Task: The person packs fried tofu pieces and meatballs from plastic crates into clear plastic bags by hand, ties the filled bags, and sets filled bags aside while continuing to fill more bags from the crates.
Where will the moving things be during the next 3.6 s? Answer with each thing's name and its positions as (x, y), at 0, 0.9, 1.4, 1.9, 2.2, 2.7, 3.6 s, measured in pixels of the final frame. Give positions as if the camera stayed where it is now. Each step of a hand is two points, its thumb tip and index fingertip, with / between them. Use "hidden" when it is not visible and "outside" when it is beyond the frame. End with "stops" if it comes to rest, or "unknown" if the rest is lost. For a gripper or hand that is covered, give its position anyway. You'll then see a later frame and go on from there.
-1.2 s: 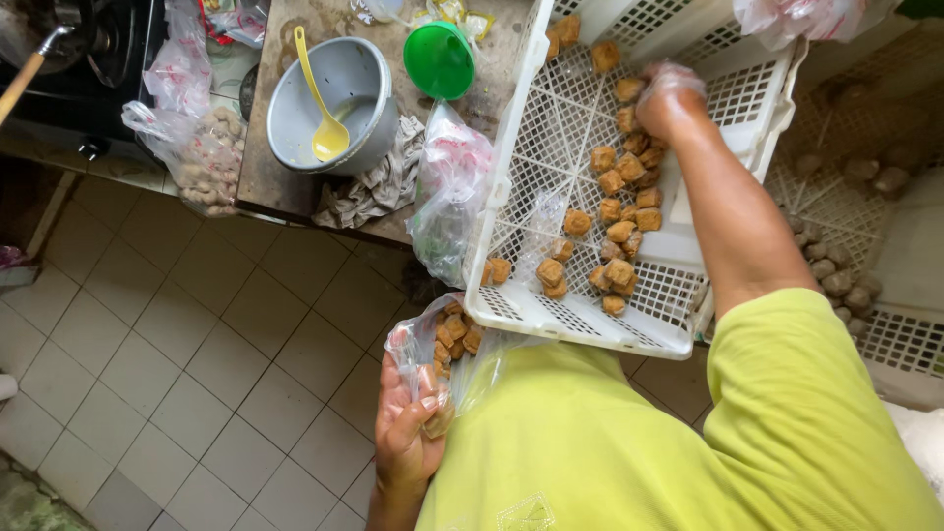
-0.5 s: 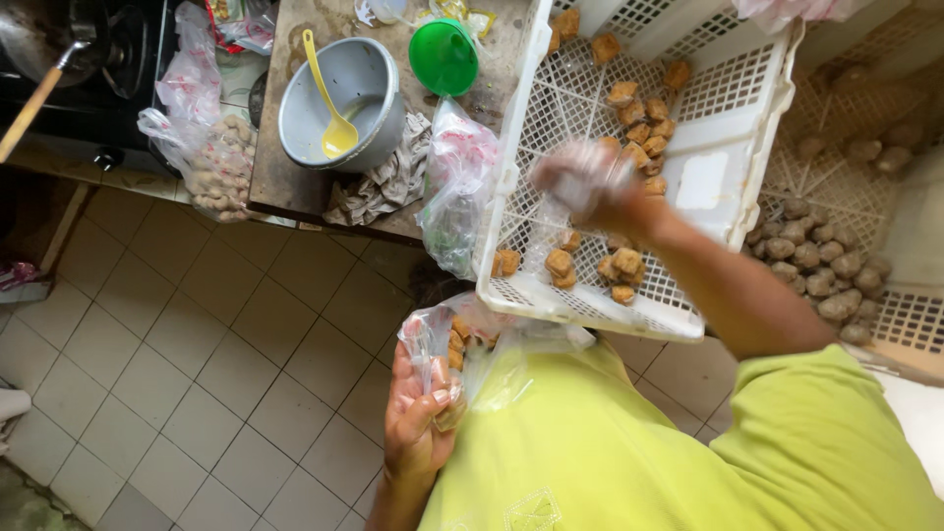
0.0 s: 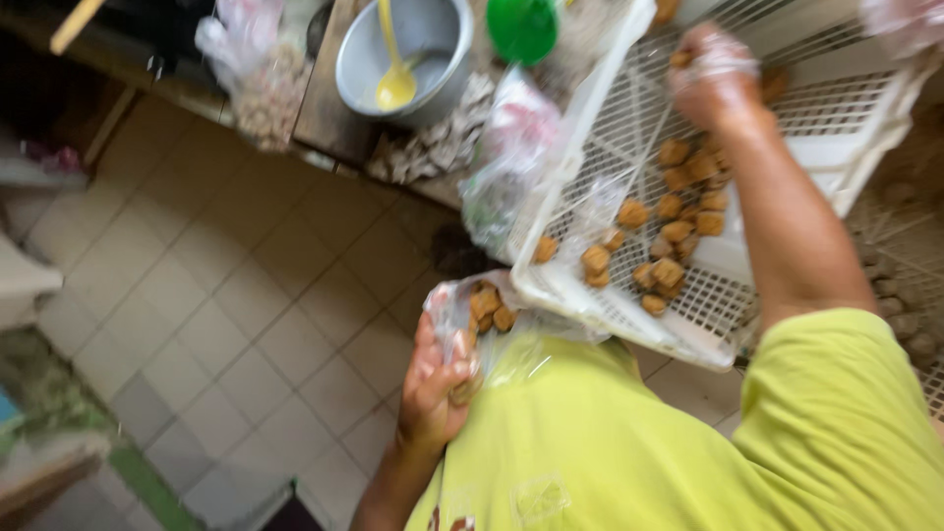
clear plastic bag of fried tofu: (479, 324) (471, 320) (478, 320) (487, 332) (494, 329) (489, 321) (496, 336)
fried tofu piece: (714, 92) (714, 92) (714, 92) (714, 92) (706, 93) (815, 79) hidden
left hand: (462, 370)/(444, 295) (455, 362)/(442, 289) (457, 360)/(450, 287) (459, 371)/(459, 290) (464, 375)/(458, 298) (461, 372)/(455, 296) (467, 381)/(466, 302)
right hand: (674, 69)/(685, 44) (622, 46)/(628, 9) (667, 201)/(639, 182) (621, 238)/(614, 235) (703, 99)/(714, 76) (791, 75)/(781, 65) (712, 145)/(710, 115)

